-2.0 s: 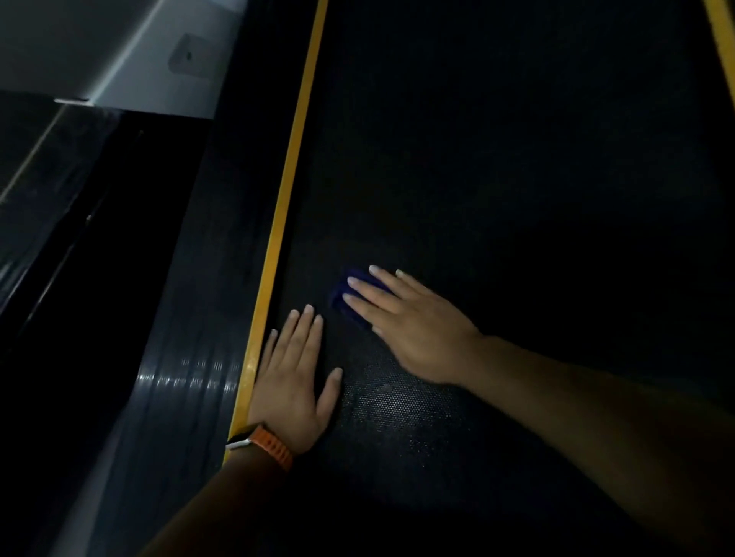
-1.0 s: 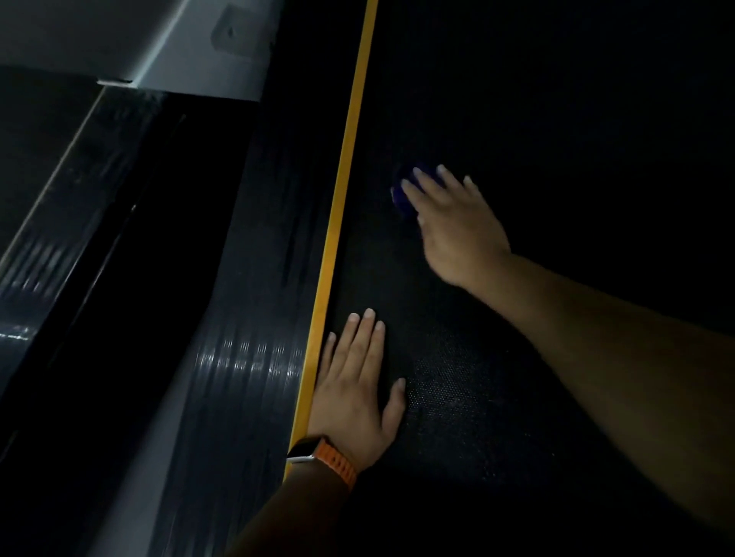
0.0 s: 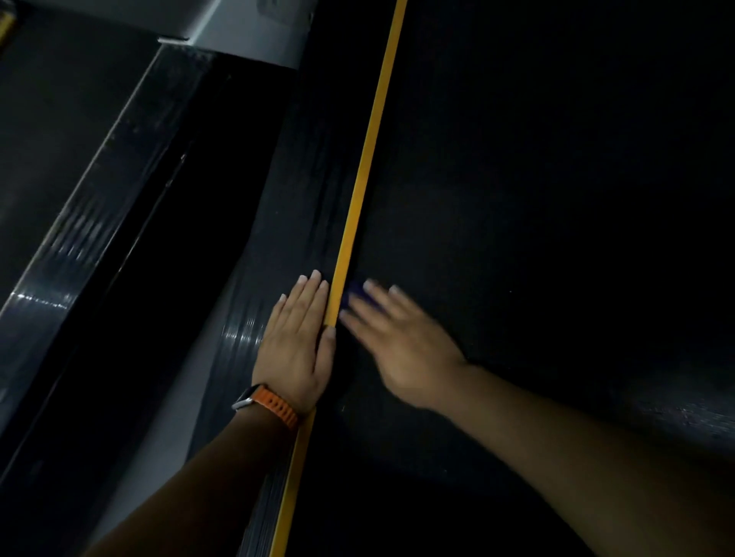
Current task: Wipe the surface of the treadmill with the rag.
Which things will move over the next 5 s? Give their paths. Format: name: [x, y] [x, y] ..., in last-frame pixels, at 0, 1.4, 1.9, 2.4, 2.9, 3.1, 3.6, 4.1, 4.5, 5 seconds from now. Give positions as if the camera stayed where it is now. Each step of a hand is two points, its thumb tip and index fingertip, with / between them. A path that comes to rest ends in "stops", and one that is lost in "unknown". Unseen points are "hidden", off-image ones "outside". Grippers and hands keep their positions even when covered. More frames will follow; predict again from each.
blue rag: [361, 301] [436, 403] [340, 434] [402, 325] [406, 344] [369, 431] [487, 365] [465, 407] [512, 413] [490, 469]
left hand: [329, 327]/[322, 282] [339, 329]/[321, 281] [303, 432]/[289, 381] [304, 430]/[286, 383] [306, 432]/[288, 384] [309, 436]/[292, 386] [348, 436]/[329, 380] [410, 433]/[400, 377] [451, 430]/[433, 374] [455, 433]/[438, 373]
right hand: [378, 346]/[347, 300] [464, 455]/[426, 403] [380, 472]/[336, 435] [414, 374]/[395, 319] [420, 392]/[401, 333] [410, 467]/[361, 426] [508, 408]/[488, 357] [484, 463]/[463, 408] [529, 471]/[512, 413] [509, 527]/[485, 465]

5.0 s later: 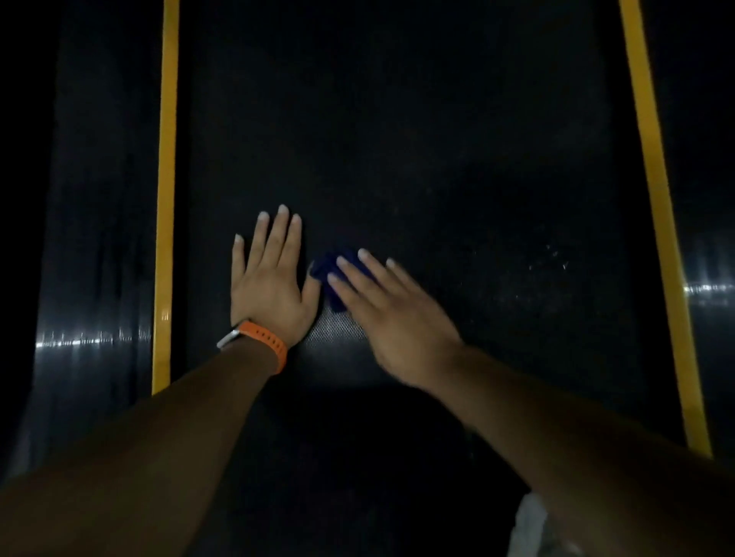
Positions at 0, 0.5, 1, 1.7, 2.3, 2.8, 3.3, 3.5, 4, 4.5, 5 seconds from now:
blue rag: [342, 278] [382, 245] [440, 110] [431, 195] [584, 216] [511, 246] [457, 190] [459, 194] [480, 119] [365, 217] [404, 209]
left hand: [311, 263]/[289, 218] [312, 260]/[289, 218] [312, 263]/[289, 220] [312, 261]/[289, 218] [335, 255]/[301, 210] [359, 248]/[325, 201] stops
right hand: [368, 323]/[334, 273] [413, 273]/[386, 231] [451, 152]/[442, 105] [460, 230]/[440, 187] [568, 249]/[595, 208] [505, 280]/[513, 227] [438, 168]/[479, 144] [447, 208]/[477, 167] [488, 129]/[482, 112] [389, 233]/[381, 198] [434, 224]/[409, 182]

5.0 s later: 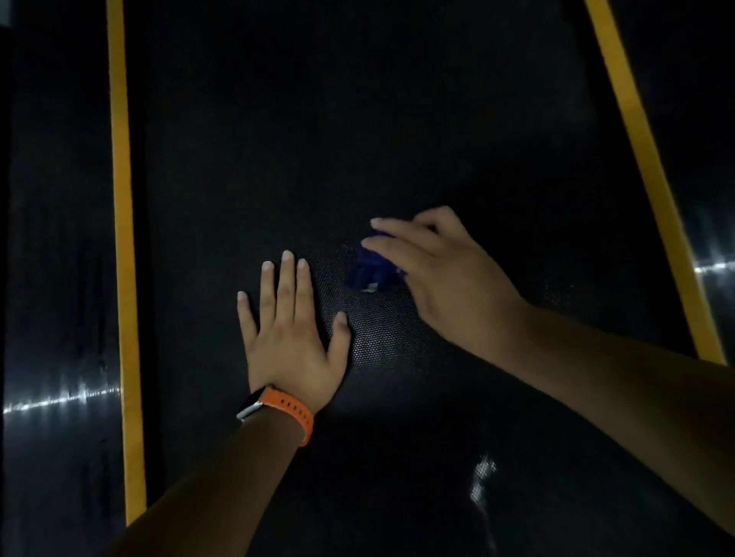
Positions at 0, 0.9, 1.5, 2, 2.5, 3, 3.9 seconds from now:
blue rag: [378, 265] [526, 240] [578, 203] [559, 263] [528, 277] [481, 349] [547, 327]
left hand: [336, 311]/[296, 263] [335, 310]/[294, 261] [336, 311]/[295, 261] [335, 311]/[294, 263] [333, 308]/[294, 261] [381, 372]/[336, 309] [436, 456]/[394, 388]
right hand: [413, 277]/[379, 236] [530, 304]/[524, 252] [611, 281]/[589, 223] [567, 319]/[549, 286] [536, 312]/[528, 267] [528, 366]/[497, 341] [558, 363]/[546, 322]

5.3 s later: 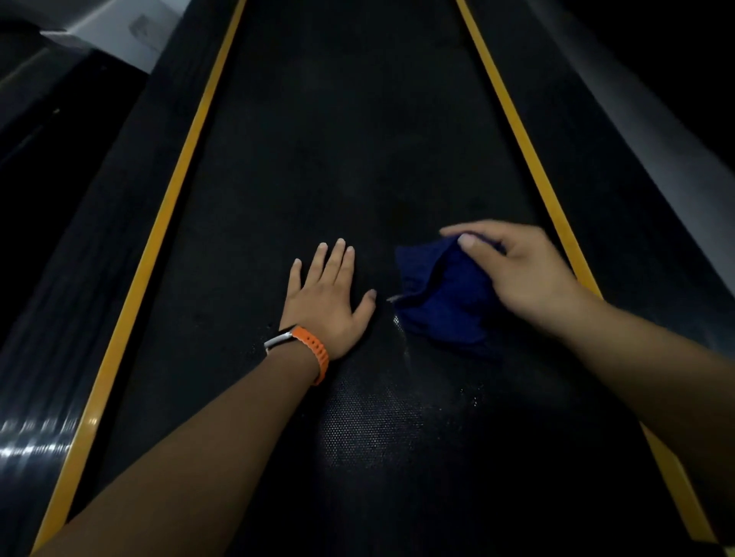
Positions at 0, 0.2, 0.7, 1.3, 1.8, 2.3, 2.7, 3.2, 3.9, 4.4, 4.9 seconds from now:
blue rag: [448, 289] [468, 289] [458, 286] [481, 238] [426, 285] [429, 294] [444, 258] [455, 239] [521, 268] [432, 329] [402, 302]
left hand: [370, 288]/[347, 245] [371, 287]/[348, 245] [371, 288]/[348, 246] [371, 287]/[347, 245] [370, 288]/[348, 245] [369, 286]/[348, 245] [369, 286]/[347, 245] [369, 286]/[348, 244] [370, 285]/[347, 243] [368, 286]/[345, 246] [308, 290]/[292, 250]
right hand: [463, 238]/[444, 230] [516, 228]/[514, 197] [445, 284]/[445, 280] [469, 251]/[465, 222] [410, 323]/[396, 292] [445, 313]/[414, 281] [448, 283]/[429, 252] [428, 265]/[425, 232] [499, 290]/[502, 259] [443, 371]/[427, 325] [426, 332]/[404, 294]

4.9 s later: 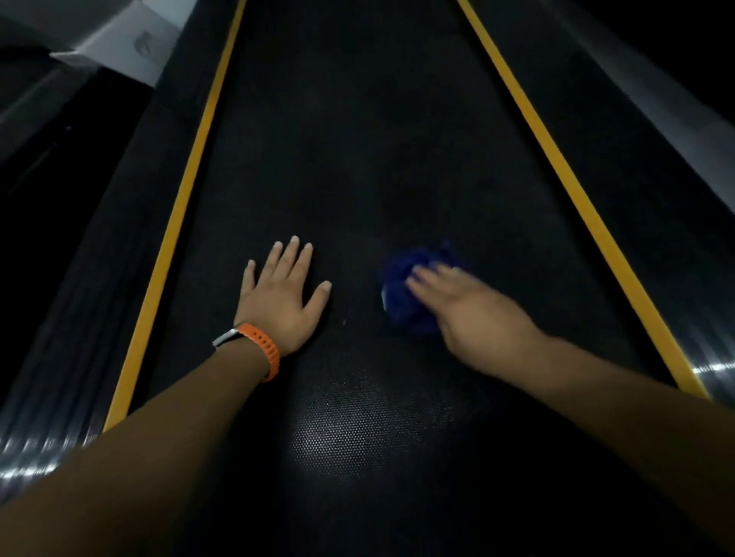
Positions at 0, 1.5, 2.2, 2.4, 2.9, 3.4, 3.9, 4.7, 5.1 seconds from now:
blue rag: [419, 287] [301, 287] [264, 223] [328, 153] [282, 167] [209, 238] [278, 196] [288, 238] [277, 277]
left hand: [323, 280]/[304, 242] [243, 282]/[233, 249] [242, 281]/[233, 248] [242, 280]/[232, 245] [242, 279]/[232, 245] [138, 290]/[133, 253] stops
right hand: [445, 316]/[420, 279] [314, 299]/[297, 277] [255, 257]/[247, 240] [319, 167]/[322, 152] [256, 193]/[257, 179] [205, 253]/[190, 237] [281, 210]/[279, 191] [273, 264]/[277, 241] [266, 305]/[261, 266]

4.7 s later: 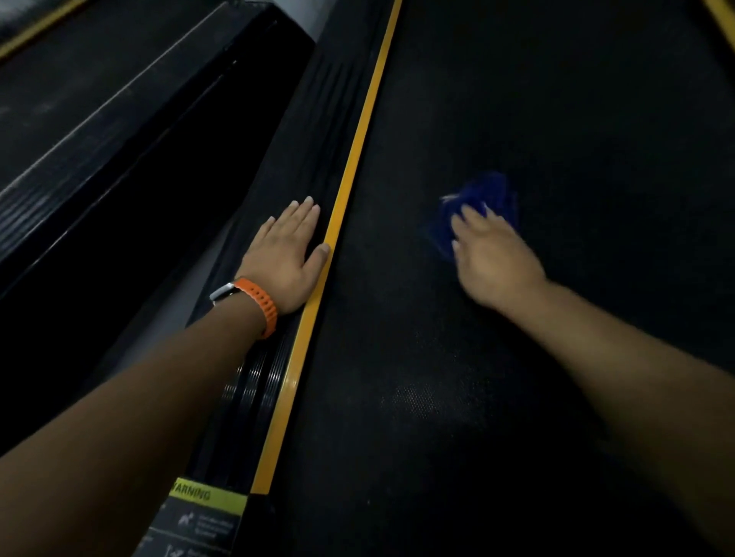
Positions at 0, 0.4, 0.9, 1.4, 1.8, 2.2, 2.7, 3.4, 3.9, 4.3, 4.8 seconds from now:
blue rag: [473, 218] [463, 258] [371, 381] [371, 408] [403, 443] [413, 481] [456, 483] [488, 509] [590, 485] [630, 484] outside
left hand: [322, 243]/[312, 203] [322, 241]/[311, 202] [323, 242]/[312, 202] [336, 282]/[328, 236] [343, 320]/[334, 273] [368, 330]/[356, 279] [402, 339]/[387, 283] [477, 351]/[462, 291] [500, 359]/[483, 297] [545, 358]/[527, 300] [545, 359]/[529, 301]
right hand: [453, 242]/[453, 219] [445, 284]/[444, 242] [356, 445]/[326, 391] [383, 474]/[337, 424] [400, 515]/[374, 455] [424, 551]/[392, 493] [484, 510]/[446, 454] outside/[469, 502] [621, 521]/[588, 450] [668, 536]/[632, 468] outside

